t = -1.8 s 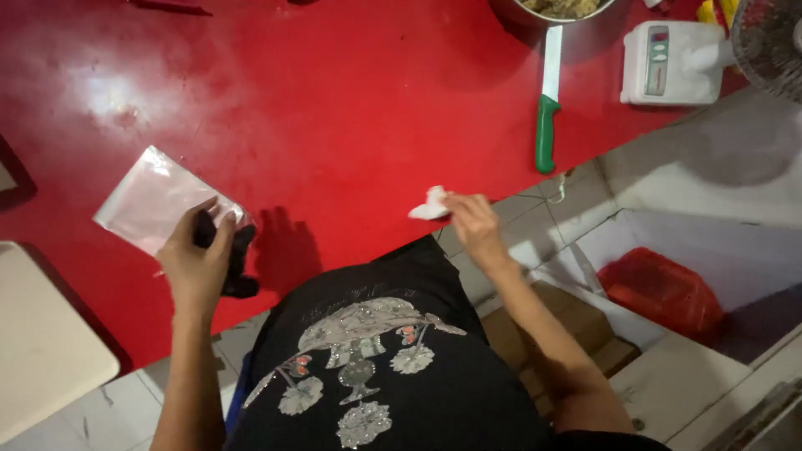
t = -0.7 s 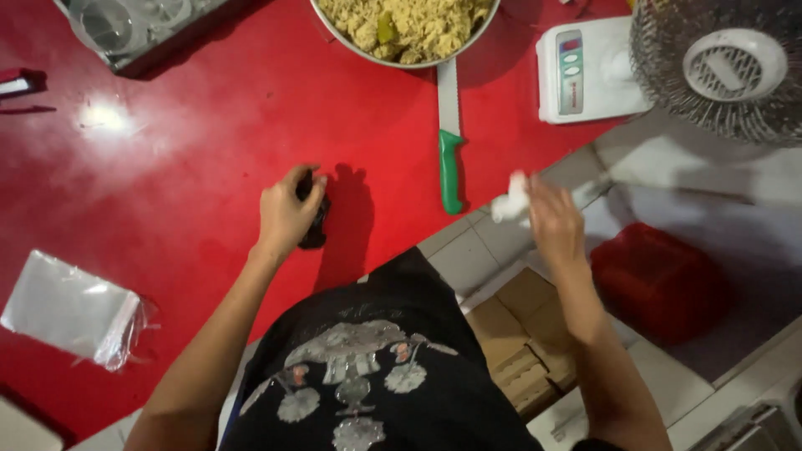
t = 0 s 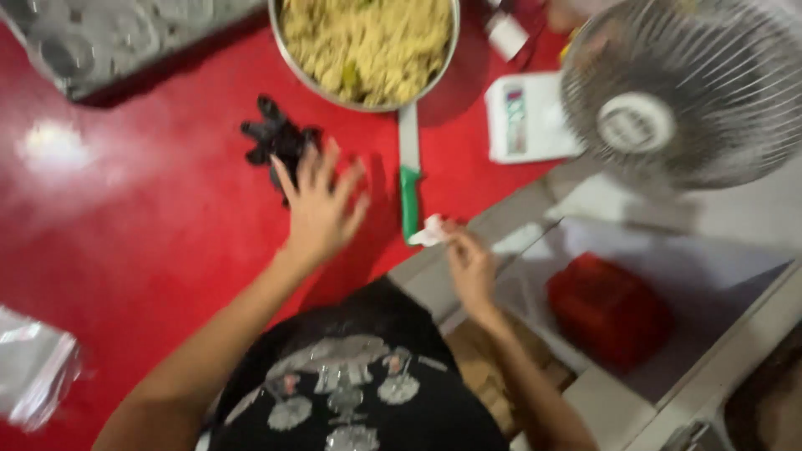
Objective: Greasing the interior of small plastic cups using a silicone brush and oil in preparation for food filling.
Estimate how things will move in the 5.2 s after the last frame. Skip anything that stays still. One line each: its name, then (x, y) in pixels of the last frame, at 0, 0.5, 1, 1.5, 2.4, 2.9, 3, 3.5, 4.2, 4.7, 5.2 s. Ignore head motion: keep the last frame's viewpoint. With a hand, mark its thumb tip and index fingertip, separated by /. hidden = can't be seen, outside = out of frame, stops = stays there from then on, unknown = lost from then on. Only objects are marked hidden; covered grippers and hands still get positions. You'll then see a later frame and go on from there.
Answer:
black glove: (281, 142) (281, 142) (281, 142) (281, 142) (281, 142) (281, 142) (281, 142) (268, 160) (275, 177) (246, 190) (246, 190)
crumpled white tissue: (430, 232) (357, 241) (347, 295) (369, 319) hidden hidden hidden hidden hidden hidden hidden
metal tray of plastic cups: (132, 31) (132, 31) (132, 31) (132, 31) outside (96, 48) (90, 73) (49, 102) (90, 61) (90, 44) (90, 44)
left hand: (364, 196)/(362, 165) (362, 278)/(356, 248) (321, 307)/(313, 304) (222, 236)/(214, 221) (123, 117)/(96, 94) (122, 177)/(119, 173) (113, 201)/(115, 198) (92, 265)/(79, 251) (89, 225)/(52, 198) outside outside
right hand: (449, 244)/(445, 236) (361, 250)/(366, 232) (361, 302)/(361, 291) (377, 275)/(379, 264) (291, 223)/(301, 199) (288, 223)/(297, 200) (288, 224)/(296, 201) (265, 177)/(250, 168) (296, 195)/(277, 182) (94, 209)/(68, 197) (74, 199)/(44, 187)

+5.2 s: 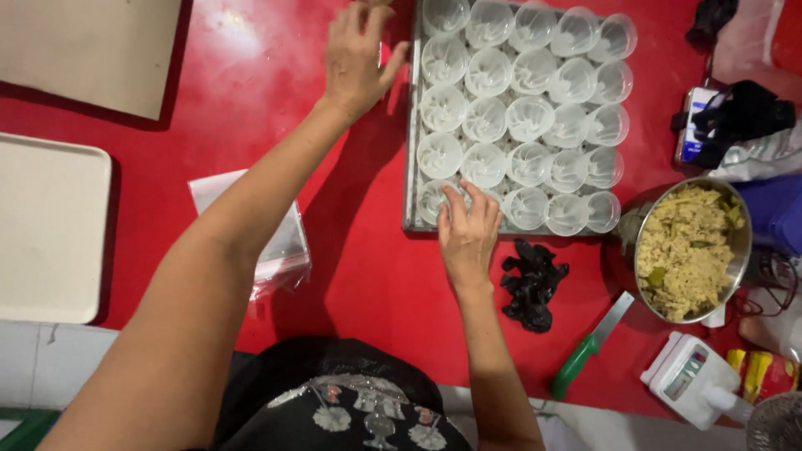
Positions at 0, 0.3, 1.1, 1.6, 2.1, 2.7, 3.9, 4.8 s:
paper tub of oil: hidden hidden hidden (336, 42) (298, 132) (301, 180) stops
blue and white silicone brush: hidden hidden hidden (341, 25) (313, 146) (311, 145) (312, 153) (347, 183)
small clear plastic cup: (442, 108) (442, 108) (373, 108) (301, 188) (242, 283) (289, 291) (308, 269) (333, 283)
left hand: (404, 41)/(388, 16) (432, 111)/(409, 90) (358, 116)/(353, 118) (291, 179)/(299, 172) (272, 288)/(282, 235) (323, 294)/(304, 239) (333, 275)/(315, 230) (351, 287)/(340, 238)
right hand: (446, 205)/(446, 187) (451, 180)/(450, 167) unknown

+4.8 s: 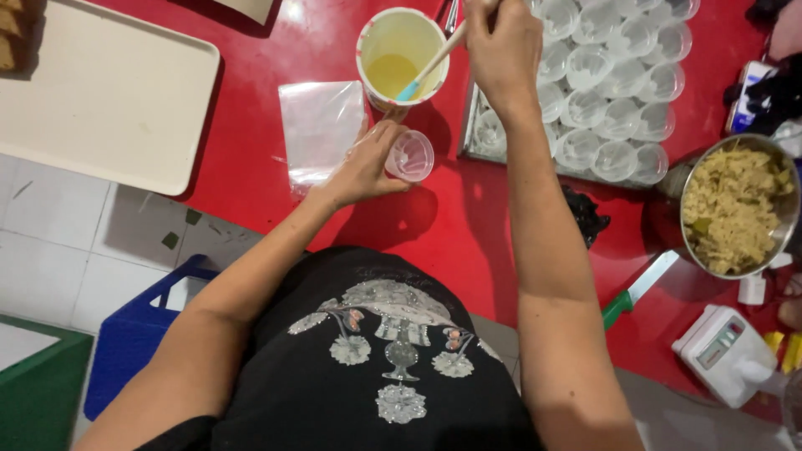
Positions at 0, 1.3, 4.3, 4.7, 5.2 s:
blue and white silicone brush: (439, 56) (536, 125) (484, 89) (466, 91) (509, 96)
small clear plastic cup: (409, 155) (401, 137) (404, 41) (397, 51) (386, 18)
left hand: (411, 188)/(409, 137) (409, 168)/(401, 103) (368, 57)/(423, 2) (378, 77)/(409, 23) (396, 57)/(398, 7)
right hand: outside/(474, 29) (620, 122)/(610, 122) (506, 103)/(508, 93) (468, 113)/(479, 97) (521, 121)/(536, 114)

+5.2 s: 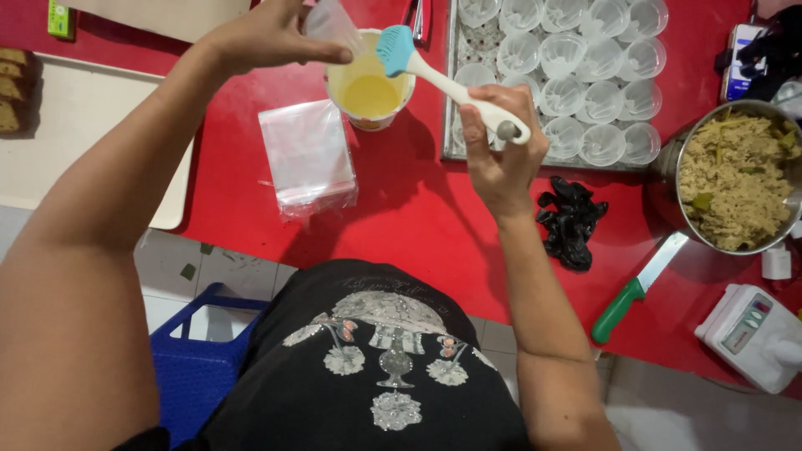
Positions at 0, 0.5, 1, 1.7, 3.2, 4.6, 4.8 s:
blue and white silicone brush: (449, 85) (464, 97) (395, 103) (489, 89) (488, 77) (424, 119) (429, 122)
small clear plastic cup: (332, 28) (316, 22) (316, 54) (417, 203) hidden (428, 204) (428, 204)
small clear plastic cup: (471, 129) (471, 129) (471, 129) (471, 129) (469, 171) (366, 66) (365, 64)
left hand: (346, 63)/(345, 16) outside/(332, 32) (310, 24)/(323, 60) (418, 232)/(411, 190) (477, 201)/(455, 145) (357, 98)/(379, 17) (356, 90)/(373, 16)
right hand: (465, 108)/(479, 99) (502, 153)/(517, 132) (410, 147)/(418, 118) (524, 110)/(531, 97) (527, 88)/(526, 79) (423, 164)/(432, 138) (416, 162)/(435, 145)

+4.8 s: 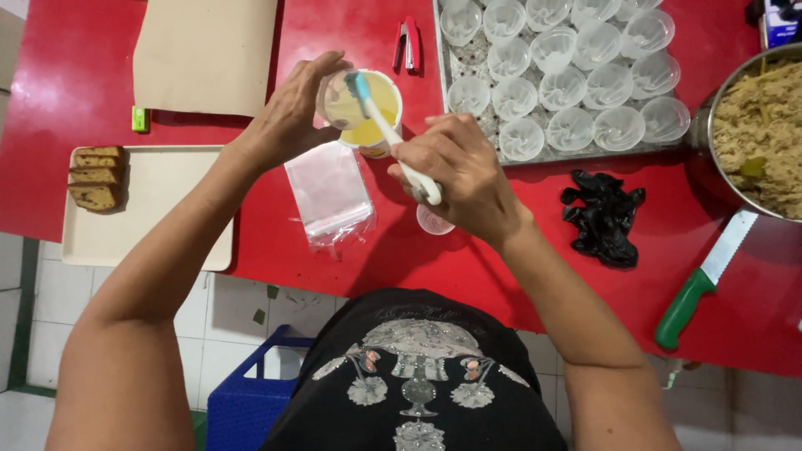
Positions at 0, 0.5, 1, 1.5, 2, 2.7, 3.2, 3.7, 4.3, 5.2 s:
blue and white silicone brush: (391, 135) (412, 109) (420, 109) (402, 129) (388, 133) (423, 138) (419, 155) (405, 165) (414, 170) (448, 135)
small clear plastic cup: (342, 99) (340, 100) (341, 106) (365, 117) (364, 117) (367, 121) (380, 151) (368, 145) (370, 153) (355, 136)
left hand: (347, 124)/(340, 58) (354, 114)/(332, 68) (352, 120)/(331, 75) (360, 129)/(350, 87) (347, 122)/(349, 84) (364, 136)/(347, 94) (378, 177)/(366, 105) (370, 175)/(361, 106) (375, 182)/(371, 113) (348, 151)/(349, 105)
right hand: (389, 174)/(398, 154) (446, 110)/(443, 104) (441, 109)/(443, 106) (404, 135)/(414, 130) (391, 142)/(404, 136) (430, 142)/(436, 132) (440, 174)/(433, 159) (423, 180)/(419, 180) (425, 194)/(425, 185) (462, 139)/(468, 129)

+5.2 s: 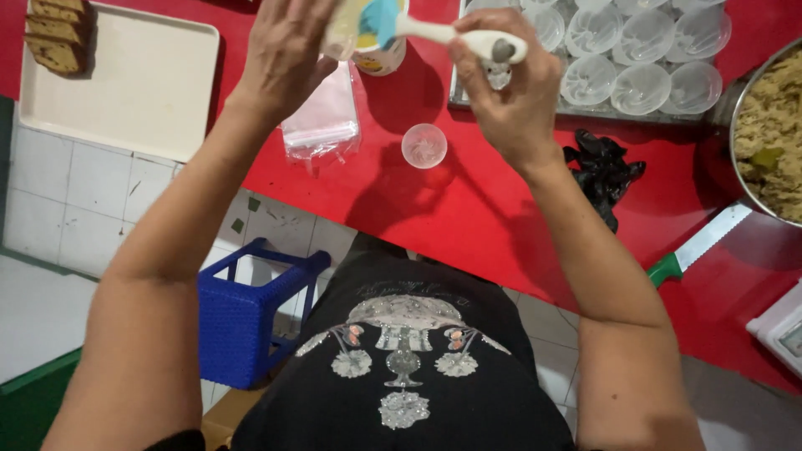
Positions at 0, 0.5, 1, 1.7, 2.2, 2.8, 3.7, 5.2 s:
blue and white silicone brush: (439, 33) (474, 40) (562, 31) (581, 20) outside (384, 37) outside outside
small clear plastic cup: (343, 28) (338, 121) (367, 116) stops
small clear plastic cup: (534, 80) (534, 80) (534, 80) (526, 74) (431, 87) outside outside outside
left hand: (336, 49)/outside (350, 140)/(317, 87) (386, 148)/(346, 101) (496, 90)/(506, 81) (450, 124)/(426, 76) (319, 43)/outside (327, 8)/outside (328, 35)/outside
right hand: (454, 42)/(463, 30) (491, 47)/(497, 37) (570, 29)/(572, 24) (630, 46)/(641, 38) (595, 17)/(618, 3) (399, 79)/(400, 55) (451, 5)/outside outside

